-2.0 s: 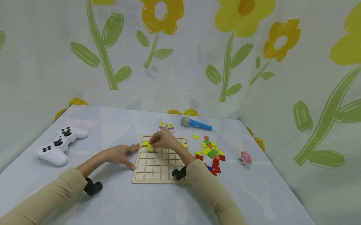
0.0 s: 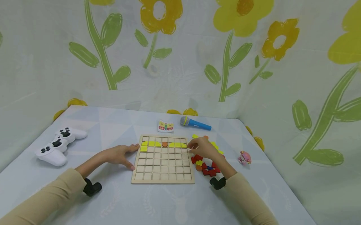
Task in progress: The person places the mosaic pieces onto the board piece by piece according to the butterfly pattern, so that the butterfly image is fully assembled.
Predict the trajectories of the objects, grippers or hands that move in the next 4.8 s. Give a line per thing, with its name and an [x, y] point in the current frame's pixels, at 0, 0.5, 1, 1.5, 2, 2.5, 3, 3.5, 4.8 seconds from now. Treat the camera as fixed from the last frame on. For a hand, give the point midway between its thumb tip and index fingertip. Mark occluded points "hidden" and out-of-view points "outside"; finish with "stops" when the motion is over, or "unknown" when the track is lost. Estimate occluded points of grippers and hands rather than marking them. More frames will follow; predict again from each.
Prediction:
orange round tile: [217, 156] [217, 156] [217, 156] [210, 154] [178, 149] [155, 150] [151, 149] stops
right hand: [187, 151] [208, 154] [214, 156] [207, 153] [177, 148] [153, 149] [149, 148] [154, 148] [194, 151]

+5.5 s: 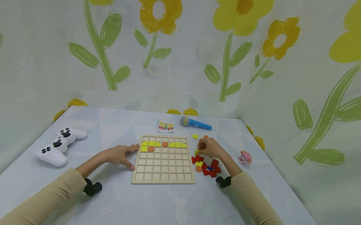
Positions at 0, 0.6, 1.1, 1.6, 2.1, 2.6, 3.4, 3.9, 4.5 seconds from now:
yellow square tile: [197, 152] [181, 147] [164, 149] [158, 149] stops
right hand: [197, 152] [180, 146] [163, 147] [157, 148] [159, 148] [177, 149] [208, 156] stops

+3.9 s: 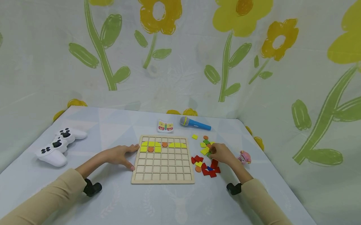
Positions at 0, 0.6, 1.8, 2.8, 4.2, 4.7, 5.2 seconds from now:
green square tile: [210, 154] [209, 154] [167, 150] stops
yellow square tile: [199, 164] [199, 164] hidden hidden [198, 163] [198, 163] [196, 156]
right hand: [208, 155] [206, 157] [166, 148] [166, 149] [197, 165] [197, 165] [194, 155]

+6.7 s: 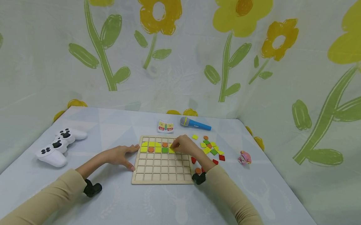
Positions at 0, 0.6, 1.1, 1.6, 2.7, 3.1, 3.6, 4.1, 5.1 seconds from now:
orange round tile: [198, 171] [198, 171] [198, 171] [197, 170] [179, 150] stops
right hand: [170, 150] [184, 156] [195, 168] [195, 171] [177, 149] [176, 148] [175, 150] [175, 151] [200, 149]

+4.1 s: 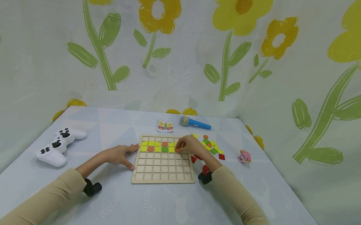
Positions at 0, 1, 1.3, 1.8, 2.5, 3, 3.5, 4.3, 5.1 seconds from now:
yellow square tile: hidden [204, 151] [204, 151] [204, 150] [196, 155] [188, 152] [186, 150] stops
right hand: [175, 150] [199, 148] [202, 152] [202, 152] [194, 157] [186, 153] [183, 149] [183, 150] [186, 148]

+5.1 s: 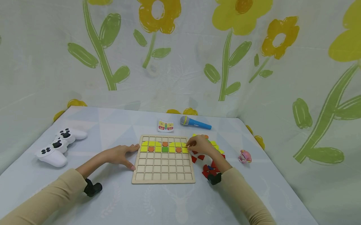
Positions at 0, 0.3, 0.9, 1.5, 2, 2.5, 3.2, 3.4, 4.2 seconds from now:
yellow mosaic tile: hidden hidden hidden [213, 143] [214, 143] [214, 142] [178, 145] [170, 147] [197, 149]
right hand: [186, 148] [195, 144] [209, 147] [210, 146] [211, 144] [211, 143] [177, 145] [169, 146] [195, 149]

